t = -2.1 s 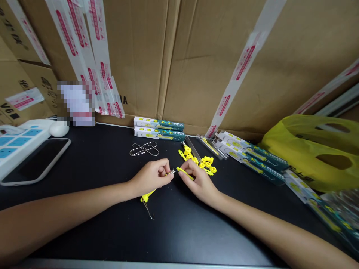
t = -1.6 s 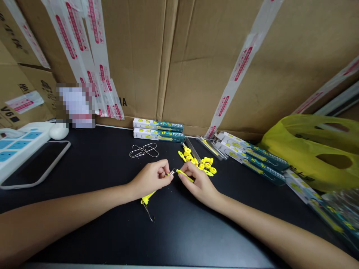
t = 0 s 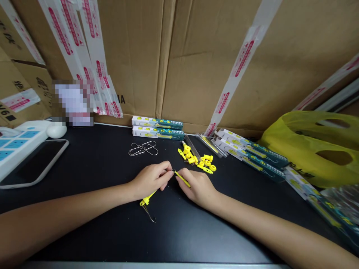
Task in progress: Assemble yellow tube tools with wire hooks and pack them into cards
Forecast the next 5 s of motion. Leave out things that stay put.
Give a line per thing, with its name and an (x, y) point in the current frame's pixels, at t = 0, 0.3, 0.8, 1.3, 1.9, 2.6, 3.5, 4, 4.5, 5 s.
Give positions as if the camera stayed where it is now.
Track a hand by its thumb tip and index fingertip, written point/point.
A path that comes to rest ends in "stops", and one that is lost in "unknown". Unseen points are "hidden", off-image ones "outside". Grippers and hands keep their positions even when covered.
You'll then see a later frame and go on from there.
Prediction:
yellow rod with wire hook and spring: (149, 197) (149, 198) (147, 199) (150, 191) (152, 196) (158, 193) (159, 184) (160, 186) (158, 188) (148, 188)
flat yellow connector piece: (182, 179) (181, 177) (180, 173) (182, 173) (179, 172) (173, 158) (163, 148) (165, 149) (168, 151) (177, 165)
clear plastic tube: hidden hidden hidden hidden hidden hidden hidden hidden (210, 132) (205, 147)
left hand: (174, 172)/(170, 179) (174, 170)/(170, 179) (174, 172)/(172, 179) (174, 170)/(168, 183) (177, 177)/(171, 190) (175, 166)/(172, 170) (166, 155)/(168, 155) (169, 157)/(169, 158) (171, 159)/(169, 162) (175, 172)/(172, 177)
right hand: (178, 178)/(179, 182) (176, 179)/(177, 179) (177, 177)/(178, 178) (178, 175)/(182, 177) (181, 172)/(178, 169) (186, 169)/(184, 157) (187, 166)/(183, 158) (212, 149)/(218, 148) (211, 139)/(214, 144) (196, 153)/(196, 154)

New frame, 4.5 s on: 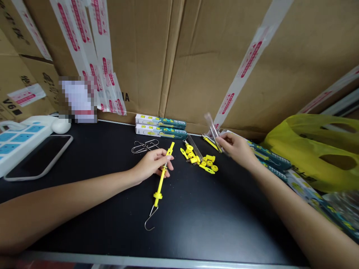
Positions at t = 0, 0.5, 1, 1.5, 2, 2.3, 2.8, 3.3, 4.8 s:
yellow rod with wire hook and spring: (160, 185) (151, 185) (147, 188) (149, 187) (151, 189) (181, 166) (189, 163) (187, 163) (188, 168)
flat yellow connector piece: (171, 149) (180, 163) (182, 170) (186, 177) (188, 176) (217, 150) (223, 145) (216, 143) (223, 151)
clear plastic tube: (213, 132) (208, 147) (201, 156) (209, 174) (206, 170) (229, 146) (233, 141) (224, 139) (206, 159)
left hand: (174, 157)/(172, 160) (177, 170)/(174, 175) (179, 175)/(174, 168) (180, 183)/(177, 159) (181, 188)/(181, 153) (179, 163)/(179, 162) (179, 172)/(178, 166) (177, 174)/(172, 166) (177, 176)/(174, 168)
right hand: (214, 139)/(217, 144) (199, 152)/(199, 153) (189, 166)/(187, 164) (183, 181)/(189, 174) (182, 178)/(184, 175) (206, 151)/(208, 151) (211, 145)/(214, 146) (207, 145)/(209, 146) (185, 169)/(183, 166)

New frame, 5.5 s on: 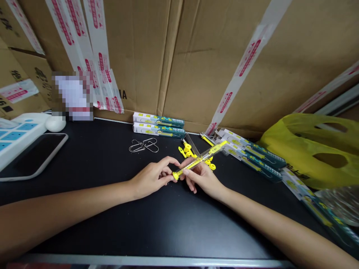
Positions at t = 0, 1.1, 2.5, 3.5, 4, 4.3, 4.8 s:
yellow rod with wire hook and spring: (186, 169) (180, 169) (172, 156) (172, 156) (172, 157) (172, 157) (168, 156)
flat yellow connector piece: (218, 147) (222, 171) (207, 150) (205, 150) (205, 153) (203, 153) (200, 153)
clear plastic tube: (201, 159) (198, 170) (188, 154) (188, 154) (188, 155) (187, 156) (183, 155)
left hand: (174, 177)/(180, 167) (178, 171)/(171, 175) (170, 157)/(165, 163) (169, 157)/(164, 162) (170, 159)/(166, 163) (170, 159)/(169, 160) (169, 157)/(169, 155)
right hand: (183, 170)/(181, 168) (182, 175)/(173, 167) (210, 156)/(211, 155) (216, 149)/(217, 146) (213, 152)/(214, 151) (210, 153)/(214, 150) (208, 152)/(210, 151)

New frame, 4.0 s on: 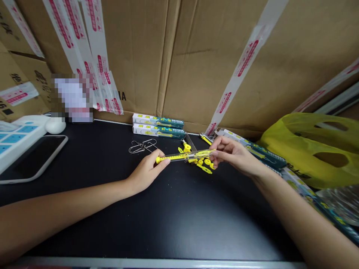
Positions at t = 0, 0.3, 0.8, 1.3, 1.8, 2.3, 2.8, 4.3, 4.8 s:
flat yellow connector piece: (204, 153) (203, 153) (199, 154) (200, 152) (196, 154) (197, 153) (195, 149) (200, 156) (200, 156)
clear plastic tube: (187, 156) (186, 156) (182, 156) (183, 156) (181, 158) (180, 157) (179, 153) (182, 159) (183, 159)
left hand: (169, 160)/(165, 164) (169, 160)/(169, 161) (168, 158)/(168, 156) (169, 162)/(176, 155) (173, 167)/(174, 159) (171, 162)/(173, 157) (169, 159)/(170, 153) (172, 163)/(174, 157) (172, 164)/(175, 158)
right hand: (212, 153)/(213, 151) (209, 154)/(213, 151) (207, 153)/(209, 152) (207, 150)/(208, 148) (204, 152)/(205, 151) (210, 152)/(209, 149) (198, 163)/(192, 154) (214, 159)/(212, 153) (212, 159)/(210, 154)

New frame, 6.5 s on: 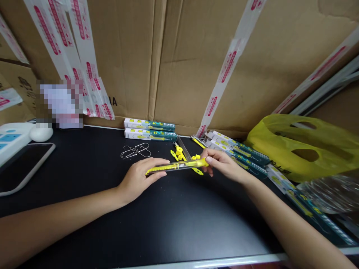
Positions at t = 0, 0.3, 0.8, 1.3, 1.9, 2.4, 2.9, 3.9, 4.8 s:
yellow rod with wire hook and spring: (161, 168) (161, 169) (161, 169) (160, 167) (160, 161) stops
left hand: (166, 173)/(169, 164) (166, 174)/(169, 164) (166, 174)/(170, 163) (163, 172)/(163, 155) (159, 164)/(160, 153) (161, 168)/(162, 161) (161, 167)/(160, 159) stops
right hand: (205, 158)/(206, 165) (201, 167)/(202, 163) (200, 171)/(201, 162) (198, 166)/(200, 161) (197, 168)/(199, 158) (196, 167)/(199, 160) (199, 168)/(201, 159) (197, 169)/(200, 162) (200, 158)/(197, 159)

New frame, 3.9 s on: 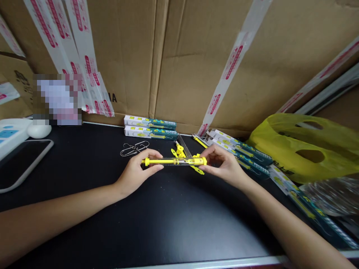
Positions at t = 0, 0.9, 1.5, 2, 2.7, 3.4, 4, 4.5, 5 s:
yellow rod with wire hook and spring: (160, 161) (160, 160) (159, 159) (159, 160) (157, 160) (154, 155) stops
flat yellow connector piece: (191, 161) (190, 162) (189, 158) (190, 159) (188, 162) (183, 153) stops
clear plastic tube: (174, 161) (174, 161) (173, 159) (174, 160) (171, 161) (168, 155) stops
yellow tube end cap: (201, 161) (200, 162) (198, 158) (199, 158) (197, 162) (194, 152) stops
small round yellow nut: hidden hidden hidden hidden hidden (200, 162) (200, 161) (201, 154) (200, 154)
left hand: (162, 165)/(161, 158) (162, 164)/(160, 157) (161, 163)/(159, 156) (161, 164)/(159, 157) (161, 161)/(159, 158) (158, 156)/(156, 154) stops
right hand: (199, 168)/(202, 161) (201, 157)/(198, 158) (198, 164)/(200, 155) (199, 162)/(201, 158) (196, 167)/(198, 161) (206, 156)/(203, 155) (195, 163)/(199, 163) (202, 156)/(202, 156) (201, 154)/(200, 154)

